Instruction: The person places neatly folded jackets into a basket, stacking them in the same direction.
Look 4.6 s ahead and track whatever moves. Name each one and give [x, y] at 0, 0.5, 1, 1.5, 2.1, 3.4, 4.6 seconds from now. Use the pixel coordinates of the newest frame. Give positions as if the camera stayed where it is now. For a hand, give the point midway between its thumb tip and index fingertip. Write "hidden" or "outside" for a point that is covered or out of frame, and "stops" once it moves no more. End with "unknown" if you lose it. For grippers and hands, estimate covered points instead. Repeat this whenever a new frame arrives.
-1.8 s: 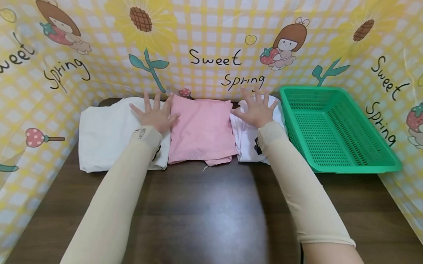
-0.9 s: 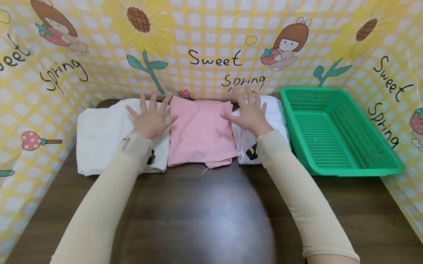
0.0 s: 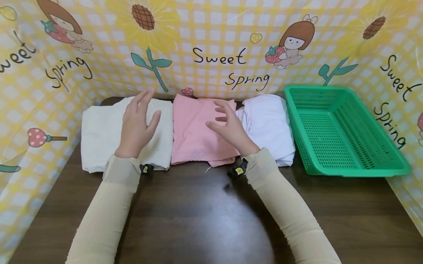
left hand: [150, 101] [133, 109] [115, 112] [94, 116] [88, 124] [90, 132] [95, 132]
right hand: [204, 112] [186, 122] [173, 128] [166, 134] [159, 134] [152, 138] [157, 137]

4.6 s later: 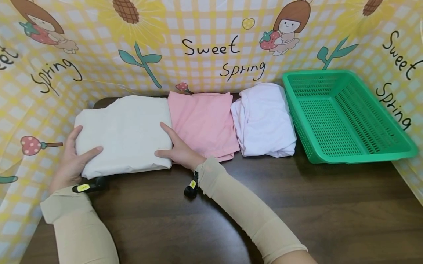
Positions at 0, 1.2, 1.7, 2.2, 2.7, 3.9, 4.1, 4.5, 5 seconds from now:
folded off-white jacket: [124, 136] [118, 130] [118, 124] [128, 117] [150, 108] [191, 105] [198, 105] [208, 106] [222, 102]
left hand: [88, 135] [76, 126] [73, 122] [84, 116] [107, 110] [147, 113] [154, 116] [164, 117] [178, 110]
right hand: [152, 136] [155, 136] [158, 132] [170, 124] [189, 115] [223, 107] [229, 107] [237, 107] [251, 103]

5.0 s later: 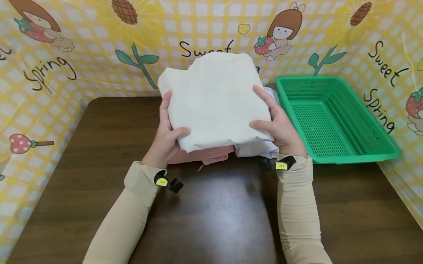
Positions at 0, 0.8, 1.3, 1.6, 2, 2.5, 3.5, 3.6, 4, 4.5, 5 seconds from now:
folded off-white jacket: [218, 103] [262, 93] [289, 90] [300, 90] [318, 94] [333, 103] [347, 101] [355, 100] [360, 103] [351, 106] [336, 117]
left hand: [175, 111] [216, 100] [239, 97] [249, 96] [264, 100] [277, 109] [294, 110] [300, 109] [299, 114] [301, 112] [296, 126]
right hand: [246, 105] [292, 100] [320, 99] [333, 99] [352, 103] [364, 109] [383, 104] [391, 105] [398, 104] [379, 105] [350, 112]

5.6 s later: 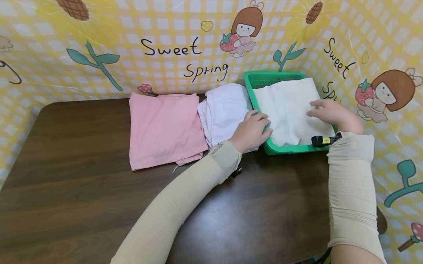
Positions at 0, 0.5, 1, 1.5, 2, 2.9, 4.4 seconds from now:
left hand: [263, 126] [256, 126] [234, 126] [209, 127] [182, 119] [146, 113] [134, 123]
right hand: [300, 108] [289, 105] [277, 100] [255, 100] [233, 102] [195, 114] [184, 127]

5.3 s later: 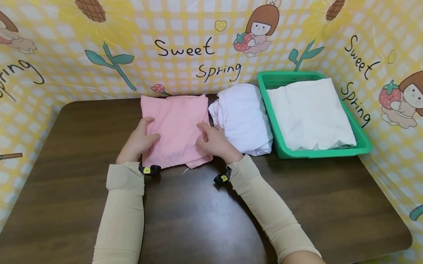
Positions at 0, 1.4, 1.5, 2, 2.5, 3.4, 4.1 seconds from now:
folded pink jacket: [176, 131] [178, 138] [178, 139] [181, 136] [181, 132] [192, 122] [203, 118]
left hand: [151, 126] [158, 129] [158, 129] [161, 128] [162, 123] [170, 116] [178, 115]
right hand: [192, 132] [189, 129] [189, 129] [190, 127] [192, 124] [203, 114] [216, 111]

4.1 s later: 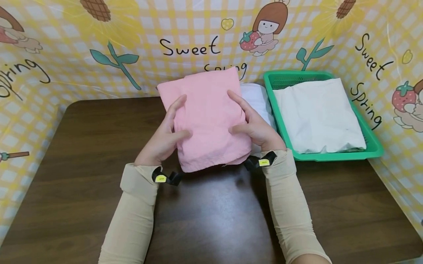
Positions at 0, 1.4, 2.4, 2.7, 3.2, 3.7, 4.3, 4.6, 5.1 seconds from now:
folded pink jacket: [208, 120] [264, 104] [313, 99] [320, 101] [321, 105] [318, 110] stops
left hand: [183, 115] [233, 99] [278, 93] [284, 100] [285, 115] [284, 124] [285, 129] [282, 131] [256, 129]
right hand: [222, 111] [279, 93] [327, 88] [335, 89] [337, 93] [327, 98] [320, 95] [292, 94] [274, 103]

